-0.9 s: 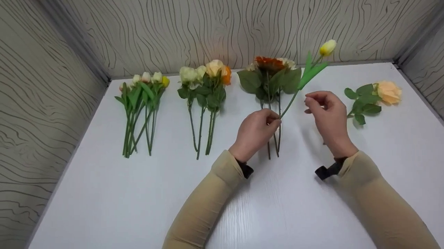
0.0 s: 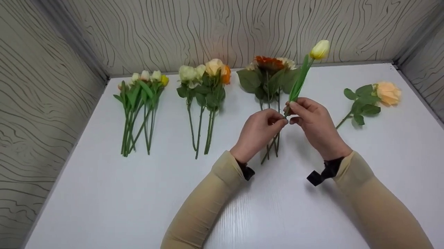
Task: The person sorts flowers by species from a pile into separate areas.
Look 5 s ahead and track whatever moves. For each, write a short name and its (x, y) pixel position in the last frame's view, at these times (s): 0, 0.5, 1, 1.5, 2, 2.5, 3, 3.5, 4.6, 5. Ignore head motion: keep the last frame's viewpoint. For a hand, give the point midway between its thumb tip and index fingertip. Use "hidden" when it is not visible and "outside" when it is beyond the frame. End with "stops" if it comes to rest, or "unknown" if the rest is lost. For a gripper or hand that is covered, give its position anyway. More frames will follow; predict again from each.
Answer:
pale yellow tulip: (293, 99) (260, 102) (129, 107) (126, 112) stops
peach rose with leafy stem: (358, 109) (358, 109) (358, 109) (358, 109) (358, 109) (358, 109) (358, 109) (360, 108) (335, 87) (306, 83)
left hand: (291, 128) (258, 123) (144, 121) (133, 127) (136, 125) (135, 122) (200, 111) (307, 152) (308, 134) (300, 126)
right hand: (294, 110) (287, 111) (286, 113) (285, 115) (284, 115) (287, 115) (329, 112) (359, 120) (332, 101) (306, 98)

